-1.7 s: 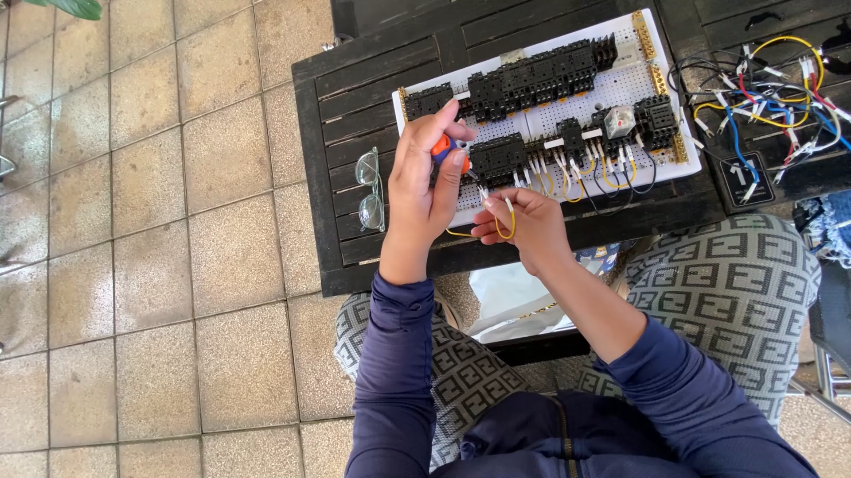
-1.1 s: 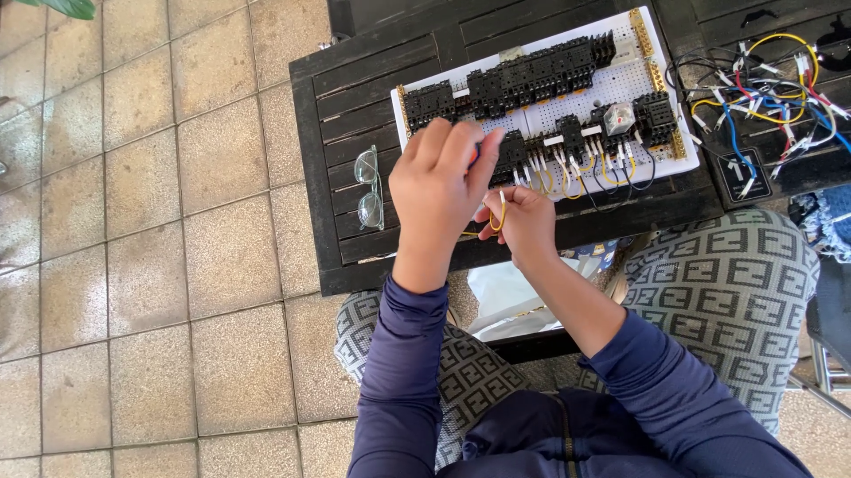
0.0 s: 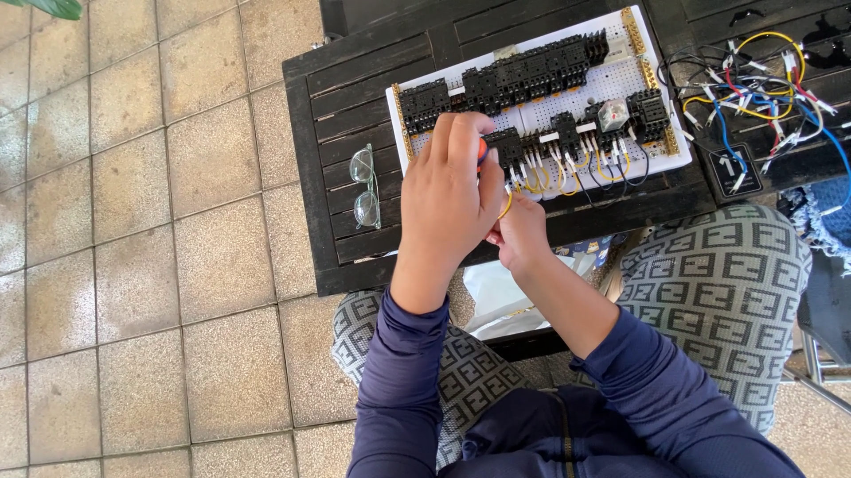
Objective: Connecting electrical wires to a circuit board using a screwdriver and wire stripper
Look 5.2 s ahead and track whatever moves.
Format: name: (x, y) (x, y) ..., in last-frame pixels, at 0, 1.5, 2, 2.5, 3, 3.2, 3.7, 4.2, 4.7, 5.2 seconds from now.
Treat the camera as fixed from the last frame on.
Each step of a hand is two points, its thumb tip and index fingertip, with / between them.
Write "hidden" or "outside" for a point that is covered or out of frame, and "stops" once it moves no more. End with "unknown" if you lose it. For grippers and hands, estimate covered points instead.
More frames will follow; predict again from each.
orange and blue screwdriver: (481, 151) (463, 146) (478, 150) (483, 144) (480, 151) (479, 141) (475, 145) (460, 140) (484, 142) (490, 154)
short yellow wire: (504, 214) (496, 208) (496, 210) (496, 210) (497, 209) (495, 209) (496, 210) (495, 215) (518, 192) (501, 219)
left hand: (490, 154)/(488, 132) (475, 135)/(478, 108) (473, 136)/(485, 98) (475, 146)/(501, 101) (519, 154)/(507, 110) (471, 134)/(494, 102) (465, 135)/(485, 98) (468, 133)/(455, 85) (501, 139)/(492, 100) (493, 153)/(516, 108)
right hand: (489, 195)/(489, 205) (477, 181)/(484, 191) (474, 185)/(487, 198) (479, 192)/(495, 198) (481, 193)/(506, 200) (476, 184)/(486, 194) (475, 181)/(488, 193) (502, 217)/(493, 196) (549, 174)/(555, 171) (513, 193)/(514, 183)

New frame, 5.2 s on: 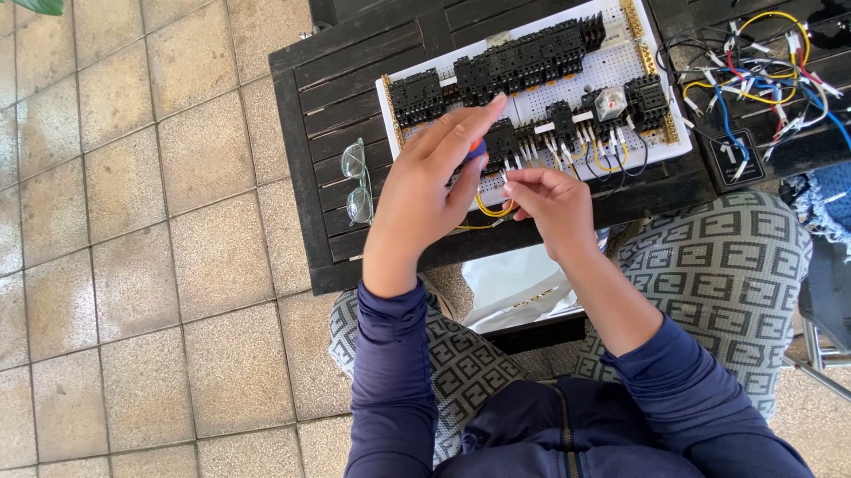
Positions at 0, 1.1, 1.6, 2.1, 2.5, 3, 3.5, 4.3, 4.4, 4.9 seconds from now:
orange and blue screwdriver: (479, 151) hidden (493, 164) (511, 156) (494, 161) hidden hidden (497, 158) (504, 153) (492, 147)
left hand: (482, 150)/(503, 103) (499, 147)/(511, 111) (514, 144)/(484, 110) (520, 161)/(501, 95) (509, 158)/(509, 111) (510, 161)/(524, 98) (529, 142)/(507, 134) (527, 142)/(506, 124) (522, 152)/(519, 103) (495, 147)/(496, 98)
right hand: (507, 187)/(508, 177) (497, 186)/(509, 207) (500, 186)/(512, 211) (511, 193)/(513, 205) (504, 187)/(512, 216) (505, 187)/(513, 218) (497, 186)/(504, 211) (502, 182)/(506, 209) stops

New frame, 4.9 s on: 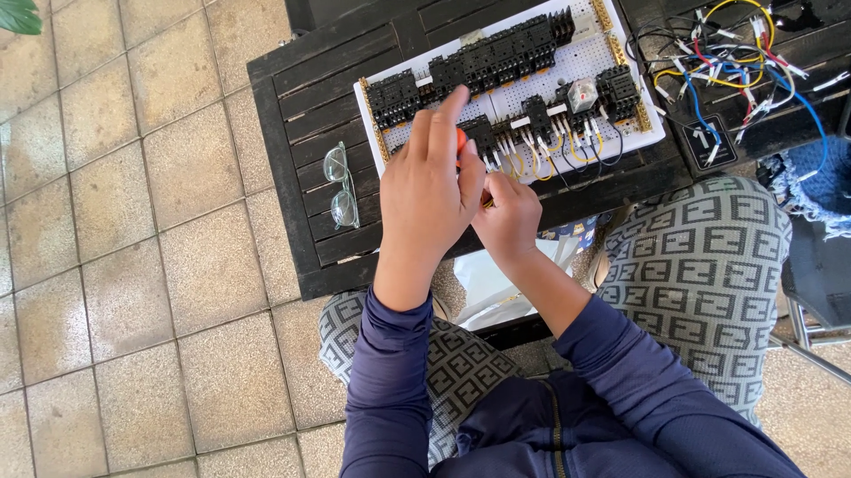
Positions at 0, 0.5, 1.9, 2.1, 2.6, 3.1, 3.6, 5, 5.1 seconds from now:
short yellow wire: (488, 202) hidden hidden hidden (481, 202) (480, 202) (480, 201) (460, 207) (460, 208)
left hand: (465, 143)/(462, 94) (507, 142)/(476, 130) (502, 133)/(467, 136) (497, 132)/(465, 136) (456, 147)/(462, 91) (479, 144)/(493, 101) (477, 134)/(482, 103) (449, 147)/(467, 120) (452, 145)/(460, 104)
right hand: (486, 183)/(492, 205) (483, 181)/(487, 207) (482, 178)/(485, 207) (484, 176)/(485, 203) (477, 177)/(475, 188) (479, 178)/(480, 179) (478, 178)/(477, 190) (467, 176)/(473, 186) (468, 180)/(469, 181)

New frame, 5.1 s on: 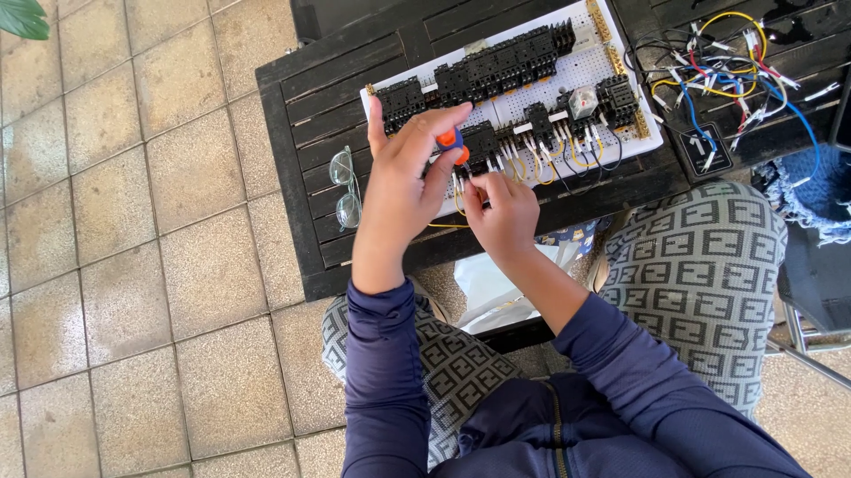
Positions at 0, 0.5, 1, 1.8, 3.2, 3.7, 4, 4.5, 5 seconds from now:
orange and blue screwdriver: (455, 147) (452, 137) (348, 157) (395, 173) (405, 181) (477, 206) (467, 197) (459, 211) (464, 218)
short yellow wire: (463, 211) (472, 211) (481, 212) stops
yellow wire with white ends: (439, 224) (439, 224) (439, 224) hidden (560, 233) (727, 15) (729, 23) (733, 37) (738, 54)
short blue wire: (693, 113) (693, 113) (693, 113) (693, 113) (693, 113) (693, 113) (693, 113) (710, 46) (472, 197)
left hand: (460, 146)/(469, 106) (457, 128)/(463, 101) (336, 147)/(326, 115) (384, 175)/(397, 140) (417, 156)/(419, 126) (505, 198)/(509, 181) (484, 189)/(491, 165) (484, 204)/(490, 186) (487, 195)/(485, 201)
right hand: (472, 183)/(473, 184) (453, 242)/(455, 207) (405, 226)/(408, 200) (423, 210)/(422, 215) (525, 196)/(514, 187) (728, 20)/(733, 2) (701, 70)/(720, 91) (701, 70)/(710, 68) (491, 196)/(492, 194)

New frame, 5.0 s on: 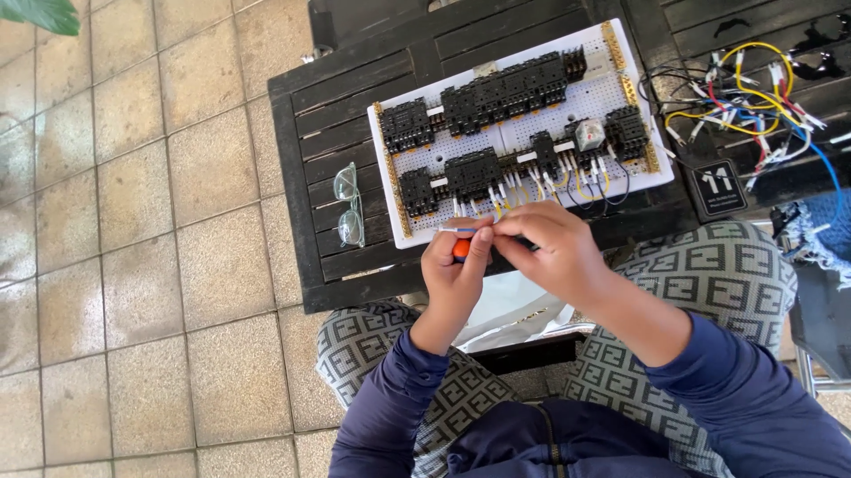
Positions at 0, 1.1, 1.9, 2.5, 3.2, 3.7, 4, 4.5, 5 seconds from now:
orange and blue screwdriver: (463, 250) (456, 273) (468, 276) (461, 246) (443, 183) (469, 195) (480, 190) stops
short blue wire: (472, 230) (478, 253) (497, 248) (487, 230) (470, 248) (474, 255) (478, 253) stops
left hand: (488, 229)/(485, 234) (457, 248)/(475, 243) (494, 247)/(504, 242) (489, 231)/(502, 236) (447, 176)/(444, 141) (474, 193)/(497, 152) (514, 180)/(483, 176) (492, 182)/(503, 143) (515, 182)/(498, 159)
right hand: (490, 231)/(490, 231) (522, 221)/(511, 208) (499, 258)/(502, 258) (503, 209)/(500, 201) (493, 204)/(492, 206) (487, 214)/(492, 217) (487, 210)/(494, 220) (492, 209)/(502, 227) (498, 207)/(509, 230)

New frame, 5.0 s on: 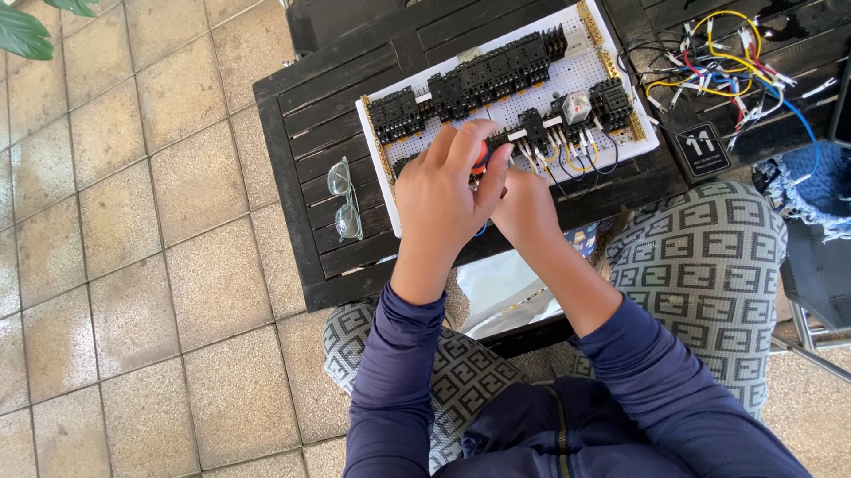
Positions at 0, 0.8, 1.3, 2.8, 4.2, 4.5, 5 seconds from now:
left hand: (510, 147)/(492, 125) (495, 148)/(479, 126) (493, 147)/(482, 136) (475, 160)/(500, 117) (494, 150)/(492, 121) (474, 149)/(486, 112) (484, 151)/(498, 112)
right hand: (491, 187)/(505, 208) (482, 192)/(487, 193) (483, 188)/(492, 201) (482, 184)/(489, 198) (487, 186)/(490, 190) (479, 185)/(487, 189) (467, 230)/(472, 241)

